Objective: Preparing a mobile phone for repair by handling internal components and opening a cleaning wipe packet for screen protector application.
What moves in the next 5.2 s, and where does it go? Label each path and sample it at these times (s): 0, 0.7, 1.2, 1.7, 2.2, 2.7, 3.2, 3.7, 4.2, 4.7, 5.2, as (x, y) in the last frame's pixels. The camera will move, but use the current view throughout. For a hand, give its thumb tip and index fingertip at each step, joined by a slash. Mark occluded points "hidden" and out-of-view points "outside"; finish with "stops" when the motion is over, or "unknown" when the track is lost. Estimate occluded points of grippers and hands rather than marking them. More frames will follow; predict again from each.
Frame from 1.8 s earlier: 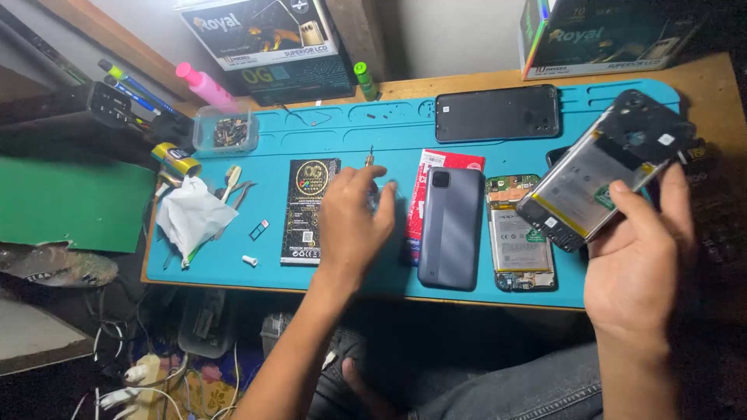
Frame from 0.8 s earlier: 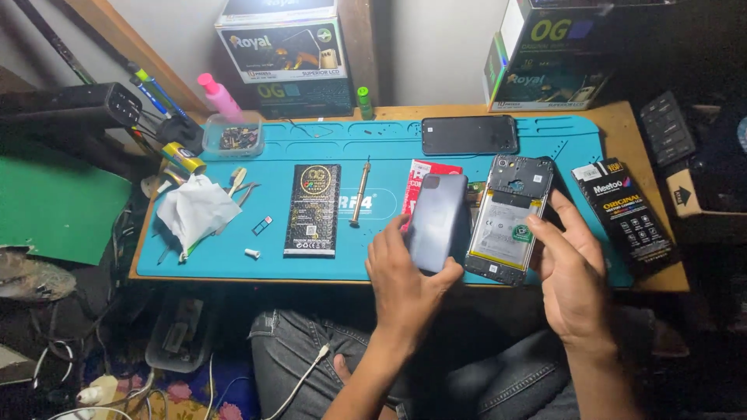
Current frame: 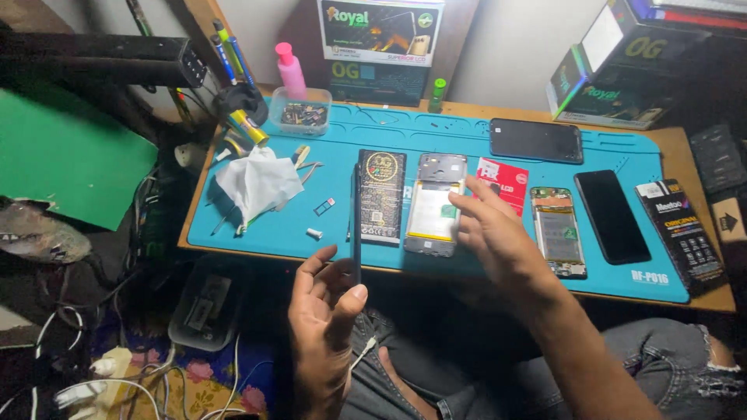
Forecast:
opened phone with exposed battery and black frame: (435, 204) (382, 195) stops
dark grey phone back cover: (356, 231) (343, 233) (353, 240) (451, 240) (461, 247) (448, 258) (442, 259) (446, 268) (446, 267) (441, 266) (441, 263)
white cleaning cloth: (258, 182) (258, 182) (258, 182) (258, 182) (258, 176) (291, 260) (418, 292) (425, 262) (432, 231) hidden hidden
left hand: (362, 290)/(334, 249) (335, 291)/(324, 253) (334, 292)/(350, 253) (312, 261)/(312, 253) (222, 204)/(222, 199) (219, 255)/(211, 255) (441, 296)/(442, 264) (429, 268)/(423, 283) (427, 238)/(433, 233) (422, 230)/(427, 225) (423, 235)/(428, 228)
right hand: (451, 195)/(459, 177) (396, 180)/(406, 164) (388, 209)/(394, 177) (448, 235)/(449, 212) (464, 240)/(461, 214) (456, 255)/(457, 215) (446, 278)/(439, 272) (440, 283)/(461, 205) (438, 281)/(443, 217) (431, 283)/(429, 221) (428, 287)/(425, 221)

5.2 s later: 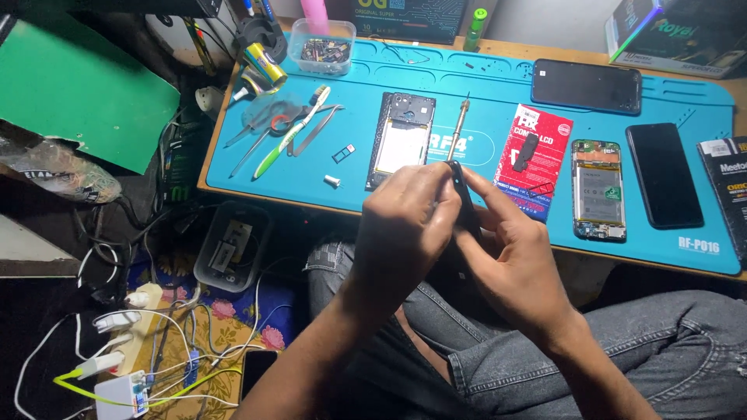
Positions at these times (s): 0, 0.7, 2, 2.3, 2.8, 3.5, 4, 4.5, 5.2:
white cleaning cloth: hidden (412, 208) hidden hidden (446, 259) (412, 191) (357, 179) (315, 169) (252, 128)
left hand: (449, 180)/(454, 173) (435, 194)/(433, 182) (442, 192)/(443, 182) (446, 191)/(446, 185) (445, 182)/(437, 195) (436, 166)/(433, 158) (439, 173)/(443, 160) (295, 78)/(299, 73) (316, 221)/(307, 211)
right hand: (450, 238)/(451, 167) (463, 246)/(445, 171) (454, 229)/(454, 163) (450, 227)/(451, 162) (474, 233)/(449, 169) (458, 220)/(459, 152) (464, 222)/(457, 159) (477, 222)/(466, 183) (477, 223)/(471, 192)

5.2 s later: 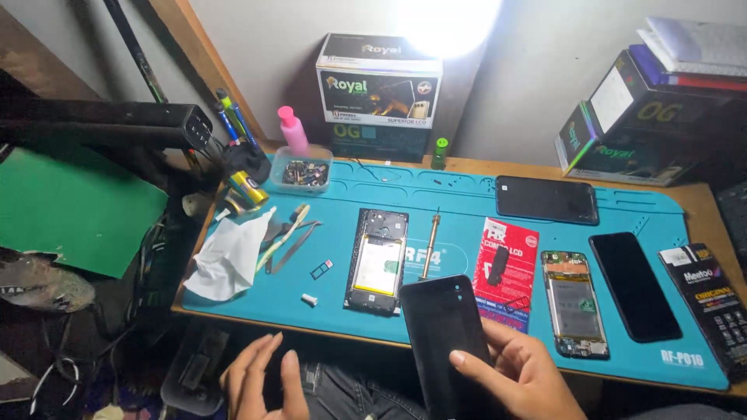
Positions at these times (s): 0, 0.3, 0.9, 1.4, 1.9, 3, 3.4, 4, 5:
dark grey phone back cover: (451, 350) (459, 333) (449, 295) (489, 284) (568, 298) (516, 287) stops
white cleaning cloth: (229, 255) (229, 255) (229, 255) (229, 255) (229, 255) (229, 255) (229, 255) (243, 222) (244, 227)
blue and white wipe packet: hidden hidden hidden hidden (349, 410) (444, 359) (456, 355) (447, 356) (450, 356)
scissors with red and black handles: (275, 233) hidden hidden hidden hidden hidden hidden hidden (234, 182)
left hand: (289, 351)/(281, 339) (211, 386)/(214, 375) (187, 383)/(184, 372) (179, 379)/(183, 386) (323, 408)/(336, 381) (412, 364)/(410, 353) (256, 247)/(258, 246) (257, 245)/(261, 247) (212, 184)/(229, 181)
right hand: (455, 353)/(447, 311) (460, 335)/(454, 303) (486, 333)/(472, 308) (496, 303)/(498, 261) (585, 313)/(600, 286) (452, 353)/(452, 359) (464, 348)/(465, 355) (455, 348)/(453, 354) (462, 350)/(462, 353)

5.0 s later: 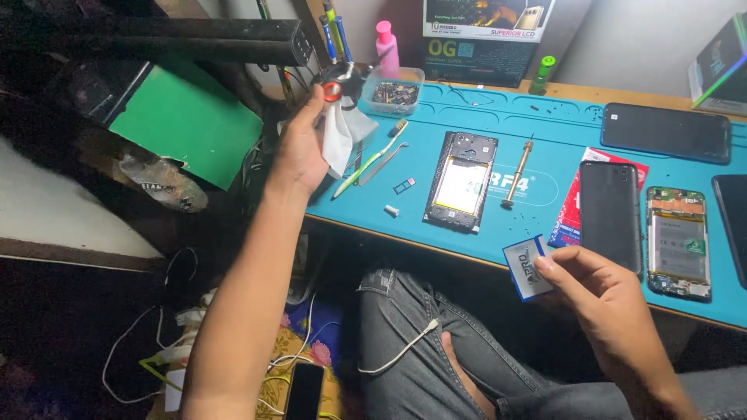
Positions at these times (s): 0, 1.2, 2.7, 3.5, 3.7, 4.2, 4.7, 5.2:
blue and white wipe packet: (529, 268) (399, 167) (494, 184) (575, 206) (565, 211) (562, 217) (551, 218) (551, 218)
scissors with red and black handles: (336, 90) (330, 102) (449, 213) (550, 270) (547, 265) (544, 263) (542, 261) (536, 260)
left hand: (320, 88)/(333, 89) (326, 124)/(319, 96) (469, 228)/(461, 230) (568, 296)/(535, 302) (561, 287)/(539, 298) (558, 284)/(541, 297) (552, 278)/(534, 290) (544, 274)/(533, 289)
right hand: (543, 264)/(542, 268) (411, 163)/(405, 168) (503, 178)/(496, 177) (578, 216)/(585, 207) (568, 219)/(578, 208) (556, 224)/(568, 218) (549, 226)/(558, 216) (550, 225)/(558, 216)

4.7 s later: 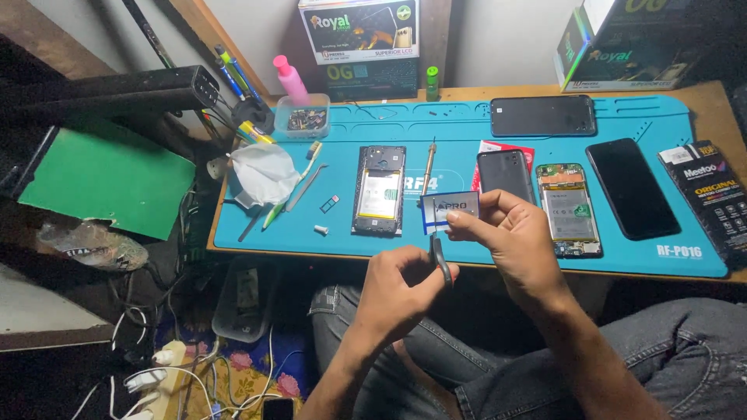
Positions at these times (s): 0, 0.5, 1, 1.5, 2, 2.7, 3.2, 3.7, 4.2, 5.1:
blue and white wipe packet: (449, 211) (450, 211) (444, 212) (451, 190) (404, 212) (396, 221) (402, 233) (418, 245) (404, 243) (442, 264)
scissors with red and black handles: (439, 252) (436, 252) (429, 245) (300, 214) (294, 215) stops
left hand: (451, 265)/(441, 279) (446, 263)/(441, 279) (441, 259)/(435, 276) (301, 228)/(293, 243) (387, 220)/(371, 203) (389, 231)/(388, 230) (406, 241)/(398, 237) (402, 248)/(403, 240) (405, 253)/(407, 252) (426, 265)/(429, 271)
right hand: (447, 218)/(456, 208) (448, 218)/(457, 207) (441, 220)/(451, 206) (457, 196)/(460, 189) (409, 216)/(420, 193) (400, 231)/(415, 200) (403, 235)/(404, 214) (414, 235)/(411, 224) (410, 246)/(410, 234) (444, 262)/(437, 243)

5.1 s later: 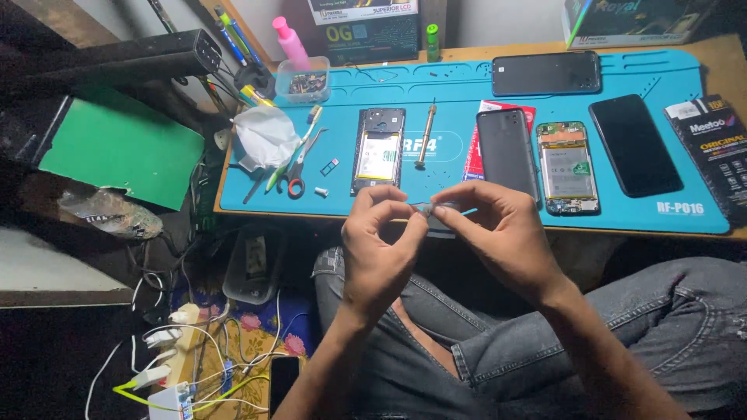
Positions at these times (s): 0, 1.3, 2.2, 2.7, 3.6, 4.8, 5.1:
blue and white wipe packet: (434, 215) (401, 217) (412, 224) (411, 229) (466, 253) (504, 233) (506, 230)
left hand: (418, 215)/(421, 222) (409, 227)/(406, 222) (400, 233)/(398, 230) (412, 246)/(411, 243) (465, 260)/(465, 261) (509, 243)/(500, 225) (505, 239)/(503, 233)
right hand: (436, 213)/(430, 196) (405, 222)/(382, 201) (406, 228)/(400, 201) (412, 236)/(406, 209) (482, 264)/(474, 238) (514, 248)/(509, 222) (511, 238)/(508, 218)

